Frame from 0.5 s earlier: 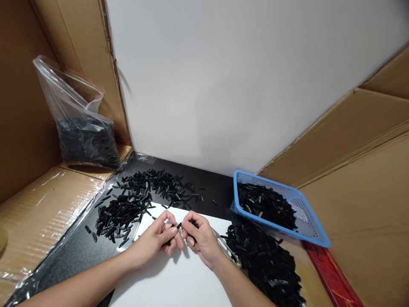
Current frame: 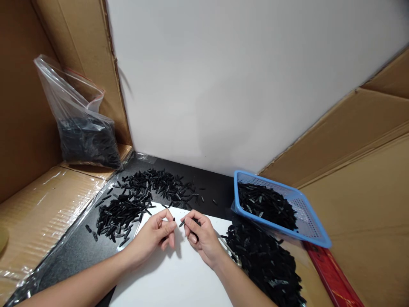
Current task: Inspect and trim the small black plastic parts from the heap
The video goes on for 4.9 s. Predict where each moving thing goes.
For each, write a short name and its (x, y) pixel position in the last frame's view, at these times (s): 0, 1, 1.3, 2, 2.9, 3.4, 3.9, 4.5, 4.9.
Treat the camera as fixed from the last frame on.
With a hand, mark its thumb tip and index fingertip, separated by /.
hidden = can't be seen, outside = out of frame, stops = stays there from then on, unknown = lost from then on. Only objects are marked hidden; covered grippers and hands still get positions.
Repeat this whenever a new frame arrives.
handful of small black plastic parts: (195, 227) (197, 231) (195, 235) (196, 234) (193, 228) stops
left hand: (181, 219)/(172, 228) (186, 229)/(175, 236) (186, 231)/(175, 237) (179, 226)/(179, 226) (183, 224)/(174, 232) (181, 220)/(178, 229) (176, 218)/(176, 217) (181, 227)/(174, 233) (181, 228)/(176, 232)
right hand: (184, 218)/(185, 222) (190, 215)/(191, 222) (187, 217)/(189, 225) (186, 218)/(184, 221) (180, 224)/(181, 228) (179, 225)/(181, 228) (182, 222)/(183, 224) stops

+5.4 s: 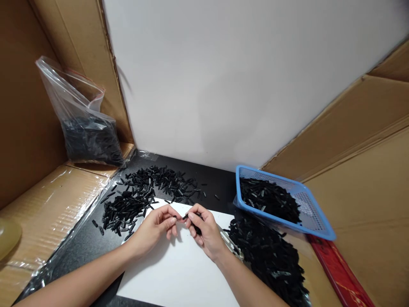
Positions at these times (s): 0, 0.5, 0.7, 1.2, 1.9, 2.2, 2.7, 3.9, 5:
handful of small black plastic parts: (197, 229) (194, 219) (195, 219) (197, 226) (197, 227) (198, 226) (197, 221) (212, 200) hidden
left hand: (182, 216)/(181, 220) (184, 223)/(180, 214) (183, 221)/(182, 211) (179, 215)/(181, 214) (181, 217)/(180, 216) (180, 215)/(182, 213) (182, 215)/(185, 216) (173, 207)/(172, 211) (129, 226)/(120, 197)
right hand: (189, 211)/(191, 217) (180, 217)/(182, 220) (182, 215)/(182, 218) (188, 211)/(187, 213) (189, 209)/(194, 217) (192, 207)/(194, 216) (180, 220)/(185, 219) (202, 192)/(202, 198) (204, 201)/(204, 186)

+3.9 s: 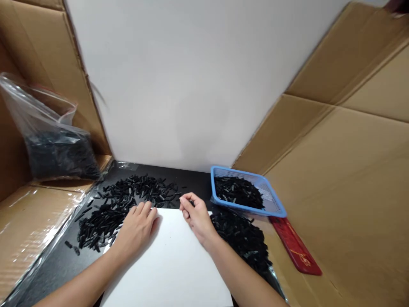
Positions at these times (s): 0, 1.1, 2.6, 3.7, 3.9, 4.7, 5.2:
handful of small black plastic parts: hidden (106, 230) (134, 242) (154, 234) (149, 233) (153, 246) (154, 239)
left hand: (156, 216)/(155, 220) (110, 243)/(99, 214) (142, 228)/(141, 235) (166, 227)/(165, 234) (166, 222)/(163, 236) (170, 236)/(166, 245) (168, 240)/(167, 235)
right hand: (181, 196)/(182, 202) (185, 205)/(184, 191) (124, 242)/(124, 244) (176, 224)/(178, 220) (175, 228)/(177, 225) (172, 236)/(167, 235) (178, 233)/(175, 234)

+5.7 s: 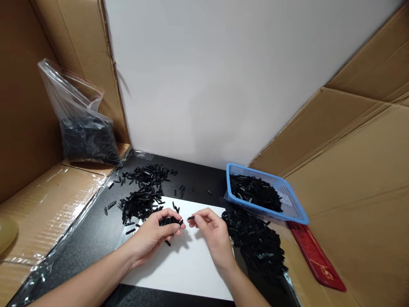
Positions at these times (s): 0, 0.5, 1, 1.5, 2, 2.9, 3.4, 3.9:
handful of small black plastic parts: (169, 222) (168, 225) (168, 222) (167, 223) (167, 223) (167, 230) (167, 223) (168, 225)
left hand: (184, 226)/(180, 220) (182, 216)/(180, 221) (182, 223)/(180, 218) (183, 221)/(180, 220) (184, 221)/(178, 219) (180, 215)/(181, 221) (182, 220)/(176, 220) (185, 226)/(181, 221)
right hand: (195, 215)/(193, 218) (187, 222)/(186, 222) (191, 216)/(193, 225) (183, 224)/(180, 225) (189, 217)/(192, 227) (187, 221)/(186, 222) (193, 218)/(191, 223) (185, 221)/(186, 227)

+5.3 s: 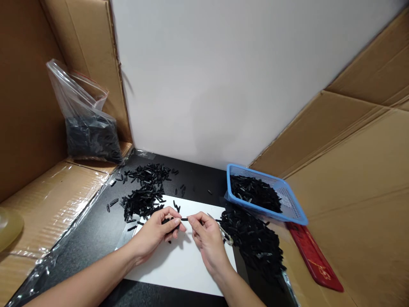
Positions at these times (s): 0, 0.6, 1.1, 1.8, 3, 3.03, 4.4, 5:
small bunch of black plastic parts: hidden hidden (196, 226) hidden (204, 222) stops
right hand: (188, 216)/(191, 225) (189, 216)/(187, 216) (184, 219)/(187, 226) (188, 218)/(185, 217) (208, 200)/(197, 205) (209, 200)/(197, 205) (204, 205)/(198, 203) (190, 245)/(188, 251)

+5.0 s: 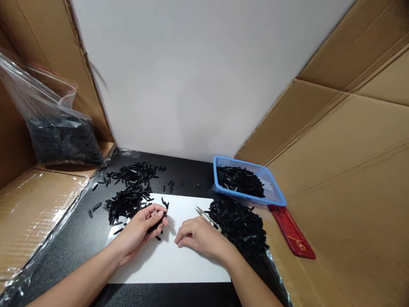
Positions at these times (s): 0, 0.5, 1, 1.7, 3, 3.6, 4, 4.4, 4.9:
small black plastic part: hidden hidden hidden hidden (196, 243) (184, 270) (184, 273) (227, 176) hidden
left hand: (167, 210)/(166, 213) (169, 213)/(169, 214) (170, 213)/(169, 215) (167, 213)/(167, 213) (171, 217)/(170, 218) (172, 217)/(170, 217) (171, 215)/(169, 217) (169, 213)/(168, 214) (215, 239)/(208, 242)
right hand: (179, 243)/(176, 249) (185, 206)/(180, 211) (183, 207)/(176, 211) (177, 225)/(173, 222) (183, 205)/(179, 216) (190, 199)/(190, 213) (177, 272)/(180, 283) (226, 173)/(226, 179) (130, 210)/(130, 204)

